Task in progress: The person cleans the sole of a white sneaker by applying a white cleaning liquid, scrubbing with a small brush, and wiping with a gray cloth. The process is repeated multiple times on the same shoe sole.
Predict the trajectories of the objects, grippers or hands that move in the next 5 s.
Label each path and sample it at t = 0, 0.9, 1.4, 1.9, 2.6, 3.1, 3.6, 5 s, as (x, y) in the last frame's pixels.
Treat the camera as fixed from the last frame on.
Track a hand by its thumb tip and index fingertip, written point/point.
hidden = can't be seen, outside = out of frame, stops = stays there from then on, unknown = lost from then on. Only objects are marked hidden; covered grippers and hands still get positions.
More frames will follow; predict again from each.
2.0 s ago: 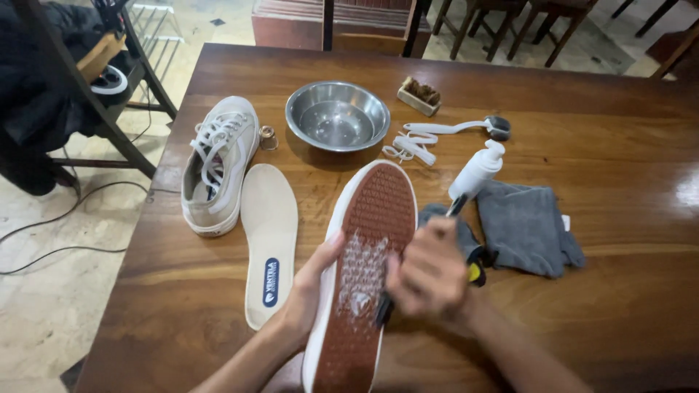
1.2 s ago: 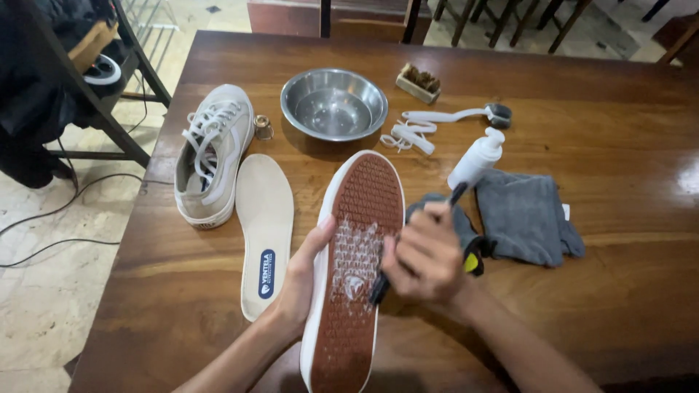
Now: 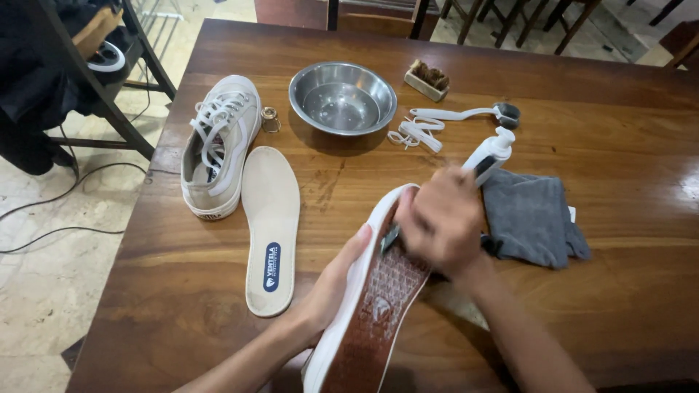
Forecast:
white sneaker with brown sole: (375, 297) (363, 282) (363, 271) (355, 264) (361, 271) (352, 264) (351, 269) (359, 272)
small black brush: (437, 204) (442, 200) (443, 214) (453, 211) (414, 219) (423, 220) (446, 193) (446, 210)
left hand: (369, 229)/(413, 239) (352, 212)/(398, 224) (338, 211)/(391, 225) (323, 205)/(374, 214) (361, 207)/(393, 209) (343, 184)/(376, 224) (325, 202)/(374, 214) (333, 206)/(387, 231)
right hand: (405, 187)/(426, 226) (410, 180)/(426, 214) (414, 186)/(434, 226) (426, 183)/(436, 220) (383, 190)/(397, 236) (389, 202)/(403, 234) (417, 171)/(432, 205) (420, 185)/(442, 221)

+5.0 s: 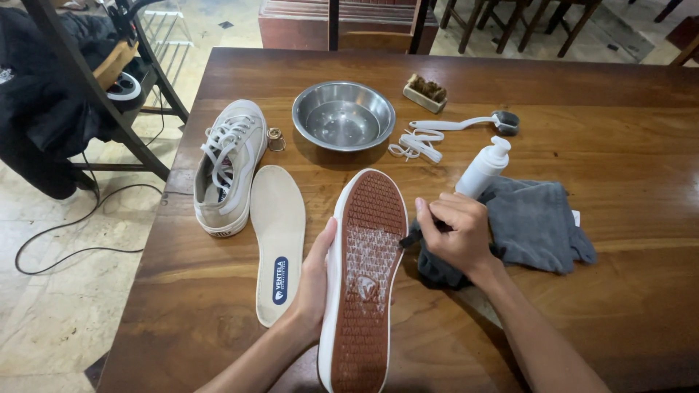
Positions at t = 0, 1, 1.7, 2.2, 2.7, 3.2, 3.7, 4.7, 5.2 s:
white sneaker with brown sole: (363, 284) (363, 285) (361, 278) (357, 277) (353, 271) (349, 272) (343, 271) (348, 274) (351, 278)
small black brush: (446, 221) (439, 231) (432, 221) (443, 236) (449, 222) (441, 229) (418, 242) (408, 249) (441, 205)
left hand: (335, 220)/(388, 243) (338, 227)/(384, 241) (333, 220)/(387, 247) (328, 219)/(377, 223) (319, 211)/(371, 218) (315, 209)/(363, 215) (311, 208)/(361, 215) (325, 212)/(381, 229) (325, 210)/(376, 223)
right hand: (419, 197)/(443, 231) (411, 210)/(436, 244) (406, 222)/(399, 217) (411, 242)/(389, 229) (419, 224)/(403, 212) (406, 238)/(391, 227) (394, 261)/(373, 267) (393, 277)/(369, 291) (406, 227)/(400, 225)

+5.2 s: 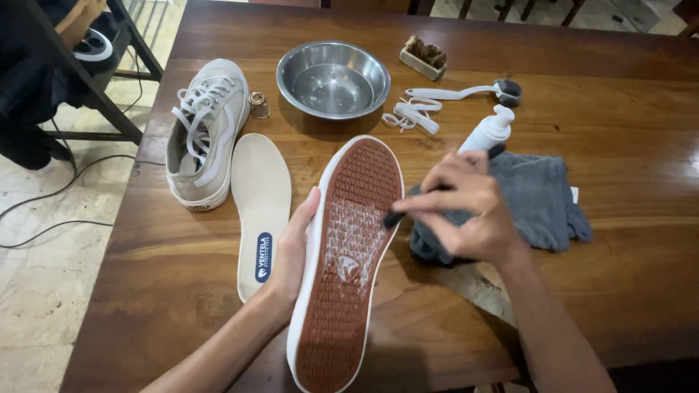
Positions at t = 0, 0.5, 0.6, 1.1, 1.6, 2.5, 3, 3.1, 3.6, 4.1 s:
white sneaker with brown sole: (345, 262) (353, 269) (359, 277) (368, 294) (358, 292) (352, 262) (352, 262) (342, 257) (353, 266) (344, 257)
small black brush: (443, 186) (428, 212) (410, 230) (426, 178) (398, 236) (387, 210) (400, 203) (425, 193) (432, 195) (441, 185)
left hand: (317, 191)/(372, 204) (333, 201)/(391, 231) (343, 208)/(392, 221) (364, 223)/(399, 235) (370, 218)/(399, 238) (323, 202)/(380, 200) (322, 204)/(372, 203) (309, 194)/(364, 206) (324, 200)/(381, 213) (310, 201)/(361, 194)
right hand: (404, 210)/(398, 207) (380, 209)/(408, 239) (354, 239)/(392, 263) (382, 171)/(411, 201) (350, 248)/(377, 264) (361, 216)/(357, 232) (363, 211)/(368, 222) (392, 203)/(400, 211) (392, 204)/(401, 214) (400, 190)/(419, 207)

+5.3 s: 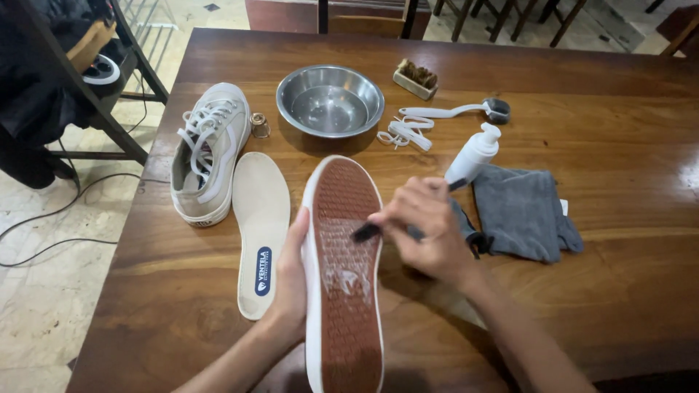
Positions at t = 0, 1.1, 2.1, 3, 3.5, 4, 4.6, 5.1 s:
white sneaker with brown sole: (343, 275) (352, 281) (345, 285) (343, 280) (347, 288) (351, 287) (362, 301) (366, 303)
small black brush: (410, 210) (410, 210) (427, 199) (401, 243) (409, 208) (399, 236) (406, 235) (413, 196)
left hand: (305, 210)/(360, 212) (324, 214)/(377, 221) (319, 211)/(376, 231) (321, 212)/(368, 230) (331, 217)/(377, 220) (339, 218)/(389, 235) (361, 232)/(403, 247) (358, 231)/(399, 245)
right hand: (376, 218)/(376, 227) (371, 209)/(381, 222) (396, 192)/(411, 223) (365, 245)/(390, 278) (376, 204)/(392, 235) (366, 236)/(390, 270) (369, 244)/(395, 272) (374, 195)/(392, 221)

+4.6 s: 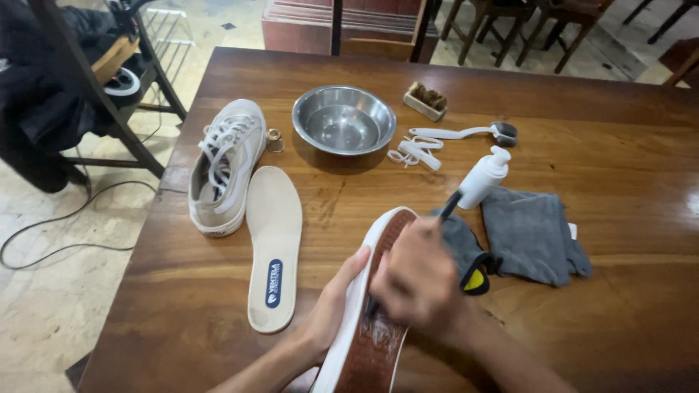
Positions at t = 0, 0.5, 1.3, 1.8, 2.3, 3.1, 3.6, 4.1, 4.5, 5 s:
white sneaker with brown sole: (368, 317) (372, 319) (341, 283) (357, 295) (355, 291) (349, 285) (349, 287) (345, 284) stops
small black brush: (415, 253) (422, 215) (482, 224) (445, 256) (396, 298) (411, 309) (408, 294) (412, 292) (397, 302) (423, 300)
gray cloth with black trim and yellow patch: (460, 250) (460, 250) (460, 250) (420, 224) (350, 317) (381, 300) (370, 292) (371, 284) (357, 299) (383, 284)
left hand: (370, 248)/(410, 265) (366, 247)/(405, 262) (311, 214)/(352, 218) (339, 232)/(386, 242) (330, 228)/(394, 261) (322, 212)/(358, 240) (329, 217)/(384, 247) (328, 209)/(380, 243) (323, 209)/(373, 237) (317, 208)/(367, 226)
right hand: (379, 260)/(403, 289) (385, 213)/(401, 239) (459, 206)/(454, 200) (416, 240)/(427, 194) (369, 342)/(334, 320) (396, 330)/(378, 301) (391, 316)/(362, 292) (388, 313)/(367, 278) (372, 318)/(354, 294) (408, 302)/(385, 288)

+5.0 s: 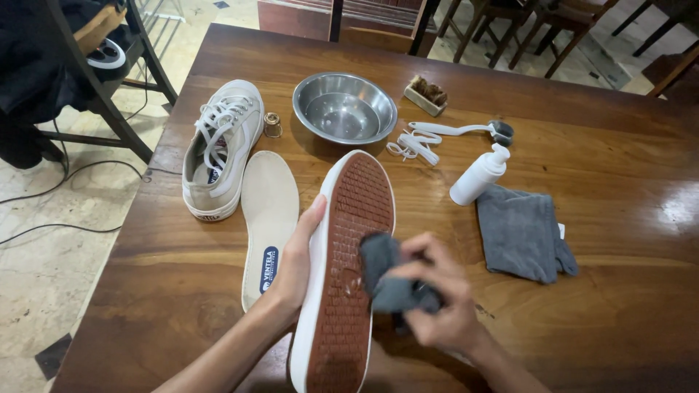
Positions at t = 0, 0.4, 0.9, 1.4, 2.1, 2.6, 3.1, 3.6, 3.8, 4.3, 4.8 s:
small black brush: (424, 297) (421, 284) (403, 297) (439, 256) (399, 273) (401, 274) (409, 320) (403, 256) (384, 313) (395, 303) (406, 277)
gray cloth with black trim and yellow patch: (393, 279) (384, 287) (381, 289) (407, 272) (373, 282) (368, 286) (373, 302) (375, 238) (353, 312) (359, 308) (369, 285)
left hand: (320, 199)/(368, 220) (327, 202)/(378, 239) (324, 212)/(371, 233) (331, 207)/(381, 229) (331, 202)/(378, 232) (336, 205)/(376, 249) (334, 206)/(382, 236) (335, 208)/(379, 230) (333, 208)/(372, 241) (330, 207)/(372, 230) (330, 206)/(383, 223)
right hand: (408, 298)/(386, 284) (392, 313)/(368, 288) (375, 302)/(367, 289) (397, 281)/(395, 267) (357, 312)/(352, 288) (352, 331)/(349, 303) (367, 315)/(360, 307) (375, 254)/(363, 225) (357, 345)/(330, 305) (367, 333)/(344, 308) (373, 287)/(367, 256)

